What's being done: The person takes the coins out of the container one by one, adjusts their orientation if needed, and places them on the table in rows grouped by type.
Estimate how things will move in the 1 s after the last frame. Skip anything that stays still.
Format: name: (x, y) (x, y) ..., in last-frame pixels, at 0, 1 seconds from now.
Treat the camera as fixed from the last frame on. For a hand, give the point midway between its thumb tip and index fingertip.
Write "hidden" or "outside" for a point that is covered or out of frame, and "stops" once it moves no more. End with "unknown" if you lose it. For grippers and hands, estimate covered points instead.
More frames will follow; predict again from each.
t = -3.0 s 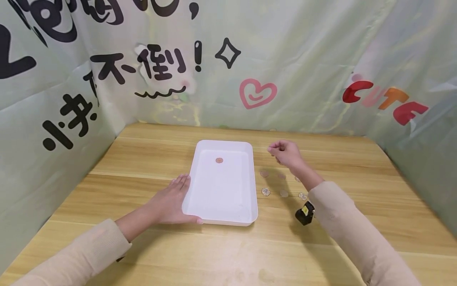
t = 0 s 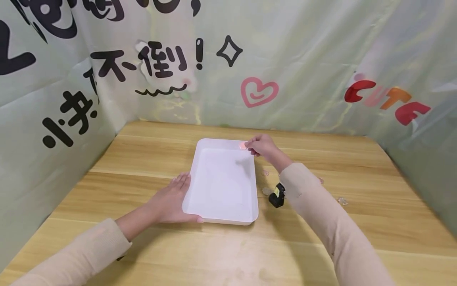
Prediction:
copper-colored coin: (243, 146) (289, 162)
right hand: (250, 146) (294, 164)

